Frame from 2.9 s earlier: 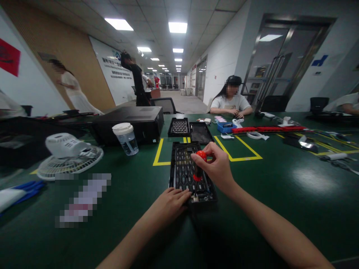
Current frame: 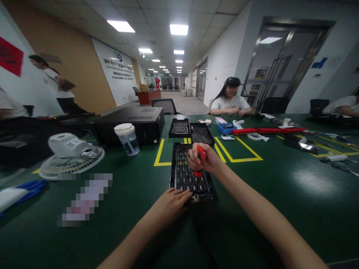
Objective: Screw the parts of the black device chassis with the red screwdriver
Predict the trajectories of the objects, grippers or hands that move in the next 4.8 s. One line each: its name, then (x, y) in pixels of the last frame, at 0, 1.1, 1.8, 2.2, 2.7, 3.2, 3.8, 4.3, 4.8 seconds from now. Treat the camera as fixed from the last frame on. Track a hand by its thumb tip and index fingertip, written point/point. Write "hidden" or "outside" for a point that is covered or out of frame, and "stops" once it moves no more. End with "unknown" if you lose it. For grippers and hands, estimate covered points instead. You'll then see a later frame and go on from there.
right hand: (200, 145)/(198, 156) (190, 149)/(187, 160) (192, 146)/(190, 155) (193, 145)/(190, 154) (195, 145)/(191, 153) (198, 145)/(194, 153) (198, 145)/(194, 152) (198, 145)/(194, 152) (197, 145)/(191, 147)

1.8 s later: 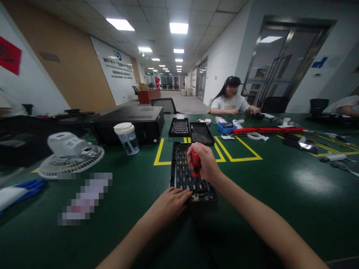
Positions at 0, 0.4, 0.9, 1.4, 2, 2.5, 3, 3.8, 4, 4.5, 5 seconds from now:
right hand: (192, 145)/(190, 154) (193, 144)/(190, 153) (195, 144)/(191, 153) (197, 144)/(194, 152) (198, 144)/(194, 151) (198, 145)/(194, 151) (196, 144)/(191, 146) (196, 142)/(193, 155) (202, 145)/(197, 158) (193, 143)/(191, 159) (198, 142)/(194, 158)

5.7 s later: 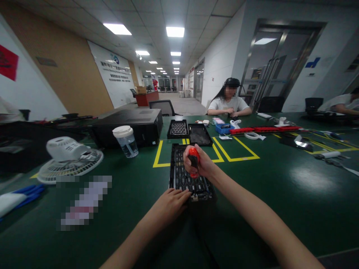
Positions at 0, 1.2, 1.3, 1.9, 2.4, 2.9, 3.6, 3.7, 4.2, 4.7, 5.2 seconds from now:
right hand: (197, 142)/(187, 156) (201, 144)/(196, 150) (202, 144)/(198, 150) (200, 148)/(200, 155) (202, 149)/(205, 154) (198, 151)/(203, 157) (197, 151)/(202, 155) (197, 150)/(202, 154) (194, 155)/(190, 159) (201, 148)/(200, 159) (196, 151)/(194, 161)

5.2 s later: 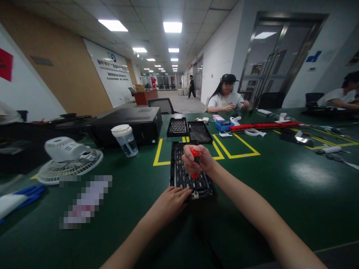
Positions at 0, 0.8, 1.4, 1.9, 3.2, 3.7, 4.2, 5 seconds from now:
red and black screwdriver: (195, 167) (198, 165) (197, 165) (197, 164) (200, 164) (209, 161) (215, 157) (218, 156)
left hand: (185, 203)/(194, 192) (186, 202)/(194, 191) (186, 202)/(193, 191) (187, 202)/(194, 192) (187, 204)/(193, 192) (184, 180)/(187, 177) (186, 175)/(187, 174) (188, 182)/(191, 178)
right hand: (196, 148)/(194, 158) (199, 145)/(196, 155) (198, 145)/(193, 153) (198, 144)/(193, 151) (194, 151)/(195, 151) (209, 141)/(210, 145) (217, 135)/(220, 141) (226, 132)/(226, 139)

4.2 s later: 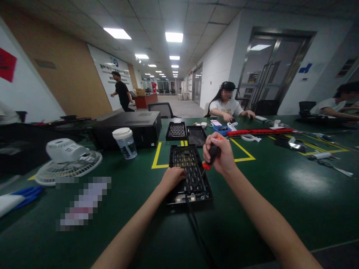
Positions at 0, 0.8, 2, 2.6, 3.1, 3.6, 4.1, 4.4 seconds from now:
red and black screwdriver: (210, 159) (212, 158) (214, 163) (212, 162) (211, 162) (203, 155) (180, 161) (175, 166)
small screw: hidden hidden (186, 190) (185, 190) (179, 187) (177, 183) hidden hidden
left hand: (184, 177)/(185, 176) (185, 184)/(189, 180) (184, 193)/(185, 190) (184, 192)/(185, 189) (182, 191)/(184, 183) (171, 189)/(174, 181) (172, 210)/(171, 181) (174, 208)/(171, 182)
right hand: (212, 140)/(214, 145) (219, 137)/(219, 143) (228, 142)/(226, 148) (229, 142)/(225, 149) (229, 142)/(226, 148) (214, 136)/(212, 141) (179, 141)/(180, 146) (171, 148)/(173, 153)

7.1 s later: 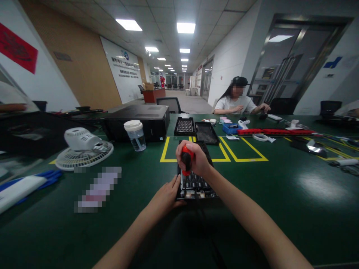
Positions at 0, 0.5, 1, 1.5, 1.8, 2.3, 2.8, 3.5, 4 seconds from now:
right hand: (187, 145)/(182, 154) (188, 146)/(178, 153) (188, 145)/(180, 150) (185, 148)/(181, 150) (184, 147)/(185, 150) (181, 149)/(186, 150) (179, 150)/(186, 151) (177, 151)/(190, 154) (179, 149)/(184, 151)

